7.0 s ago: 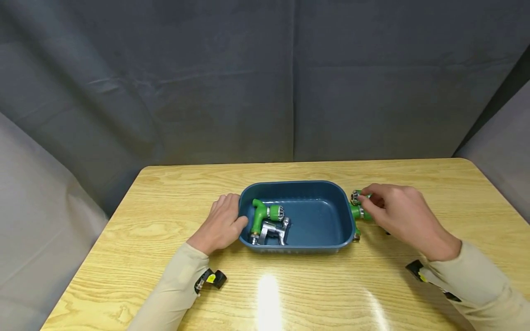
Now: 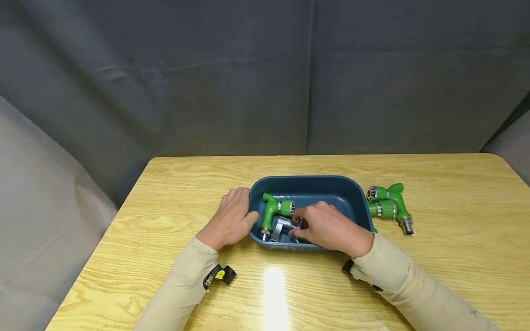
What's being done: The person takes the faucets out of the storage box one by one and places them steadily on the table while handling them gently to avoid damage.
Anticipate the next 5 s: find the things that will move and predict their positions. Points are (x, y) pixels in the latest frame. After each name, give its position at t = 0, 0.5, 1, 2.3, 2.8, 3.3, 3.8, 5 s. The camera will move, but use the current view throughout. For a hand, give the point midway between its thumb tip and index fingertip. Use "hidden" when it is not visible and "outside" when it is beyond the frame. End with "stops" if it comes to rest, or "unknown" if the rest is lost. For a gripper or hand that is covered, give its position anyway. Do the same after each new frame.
silver metal faucet: (287, 225) (291, 225) (294, 224) (304, 223) (307, 223) stops
right hand: (299, 230) (300, 228) (304, 227) (315, 219) (322, 226) (321, 223) (323, 225) (328, 227)

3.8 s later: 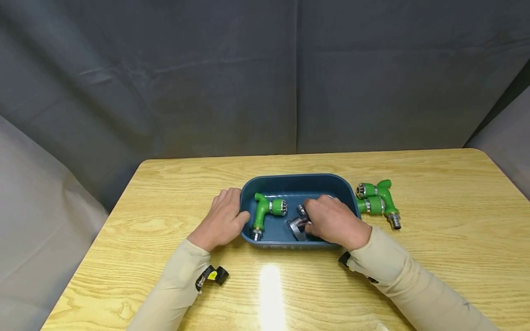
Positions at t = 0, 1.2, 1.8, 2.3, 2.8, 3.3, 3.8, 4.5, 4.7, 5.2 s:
silver metal faucet: (300, 222) (302, 223) (302, 222) (301, 222) (300, 219) (300, 218) (301, 217) (304, 214) (305, 213) (309, 210)
right hand: (314, 223) (319, 225) (321, 224) (319, 222) (316, 220) (314, 219) (315, 217) (316, 212) (316, 209) (319, 205)

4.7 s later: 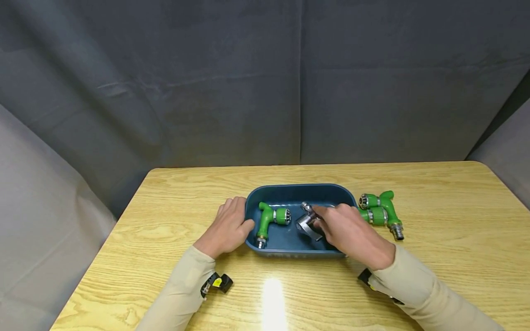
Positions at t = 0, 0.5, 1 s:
silver metal faucet: (308, 221) (312, 218) (318, 214)
right hand: (320, 217) (322, 213) (329, 208)

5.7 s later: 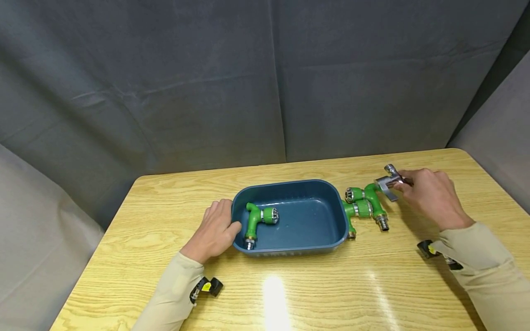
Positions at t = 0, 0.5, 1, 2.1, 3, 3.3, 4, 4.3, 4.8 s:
silver metal faucet: (389, 181) (390, 185) (389, 187) (389, 189) (391, 190) stops
right hand: (398, 180) (399, 185) (399, 187) (399, 190) (402, 194) stops

